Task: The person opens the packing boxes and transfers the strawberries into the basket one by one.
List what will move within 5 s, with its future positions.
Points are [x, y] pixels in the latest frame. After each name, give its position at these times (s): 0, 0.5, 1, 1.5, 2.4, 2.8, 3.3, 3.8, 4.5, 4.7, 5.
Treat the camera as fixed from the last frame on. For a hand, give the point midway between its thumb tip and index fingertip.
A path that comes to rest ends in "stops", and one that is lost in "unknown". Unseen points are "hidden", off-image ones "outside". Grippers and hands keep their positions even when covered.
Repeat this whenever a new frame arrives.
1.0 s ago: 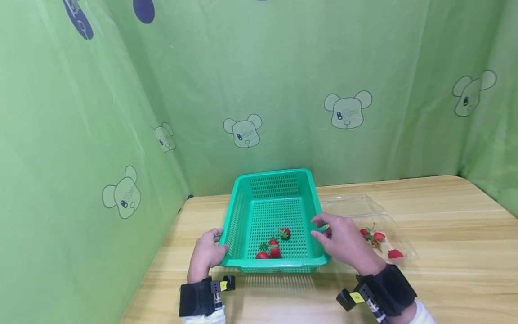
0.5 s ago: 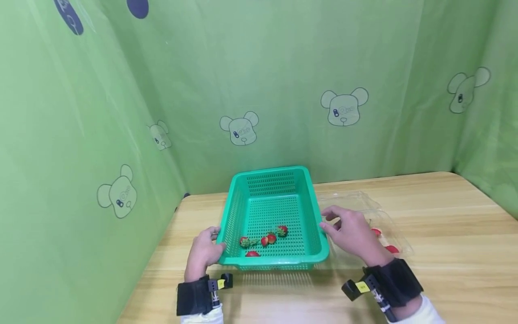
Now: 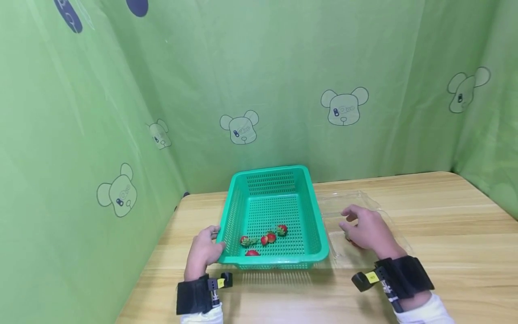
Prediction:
red strawberry: hidden hidden hidden hidden [357, 230] [356, 229] [353, 225] [350, 222] [343, 220] stops
right hand: [351, 218] [365, 236] [370, 245] [368, 244] [366, 237] [365, 234] [363, 229] [358, 224] [351, 221] stops

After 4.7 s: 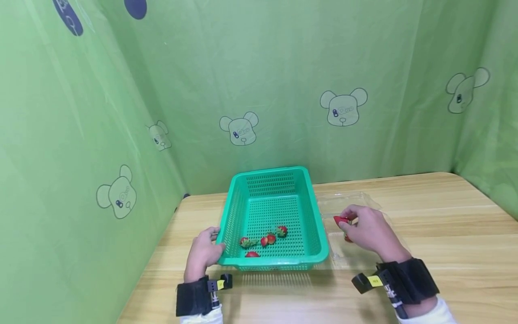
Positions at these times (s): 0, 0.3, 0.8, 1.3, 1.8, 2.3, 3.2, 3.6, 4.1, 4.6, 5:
red strawberry: [342, 221] [339, 219] [331, 221] [322, 225] [313, 227] [290, 254] stops
right hand: [349, 221] [348, 221] [341, 223] [332, 226] [325, 228] [325, 221] [352, 215] [353, 228] [356, 235] stops

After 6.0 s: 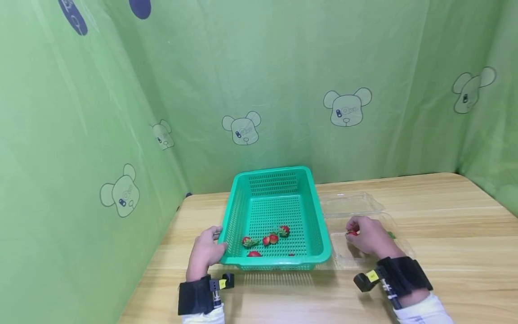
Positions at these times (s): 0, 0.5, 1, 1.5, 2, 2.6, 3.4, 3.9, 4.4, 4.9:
red strawberry: [354, 232] [354, 230] [353, 227] [352, 226] [349, 224] [346, 223] [339, 223] [332, 224] [327, 222] [317, 225]
right hand: [358, 234] [357, 231] [357, 229] [355, 226] [353, 224] [350, 223] [344, 223] [338, 223] [334, 221] [324, 227]

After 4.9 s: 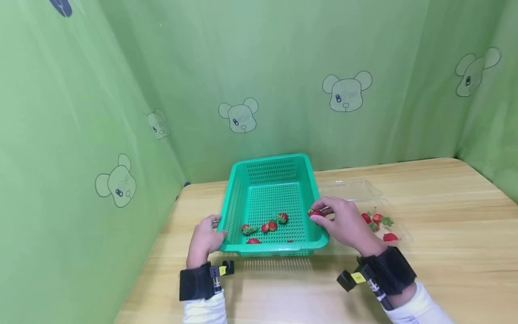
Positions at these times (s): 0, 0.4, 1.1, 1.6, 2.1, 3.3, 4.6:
red strawberry: [316, 213] [314, 216] [300, 239] hidden hidden hidden hidden
red strawberry: [366, 218] [366, 218] [366, 218] hidden hidden [352, 222] [349, 215]
right hand: [323, 215] [322, 216] [323, 214] [342, 204] [356, 205] [360, 226] [353, 219]

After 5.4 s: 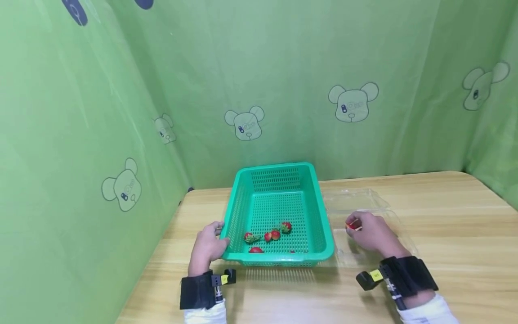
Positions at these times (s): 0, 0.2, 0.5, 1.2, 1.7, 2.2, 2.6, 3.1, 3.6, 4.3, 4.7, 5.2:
red strawberry: [353, 225] [353, 225] [353, 226] [354, 221] [351, 218] [345, 218] [341, 218] [335, 218] [326, 220] [287, 248] hidden hidden
right hand: [356, 227] [356, 227] [357, 227] [357, 223] [356, 219] [351, 218] [348, 217] [342, 218] [333, 219] [330, 219] [344, 213] [371, 211]

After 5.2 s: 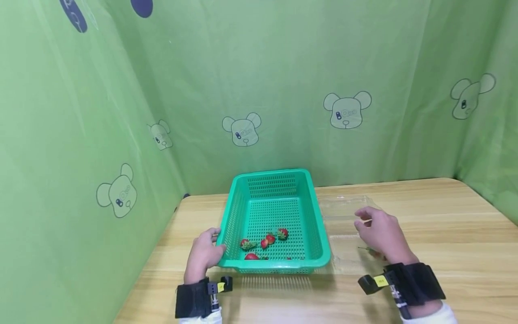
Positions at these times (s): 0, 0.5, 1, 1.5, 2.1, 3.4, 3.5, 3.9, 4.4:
leafy red strawberry: hidden hidden hidden [362, 237] [352, 228] [329, 224] [327, 225] [321, 228] [291, 236]
right hand: [366, 216] [373, 233] [372, 241] [369, 242] [357, 227] [335, 221] [334, 222] stops

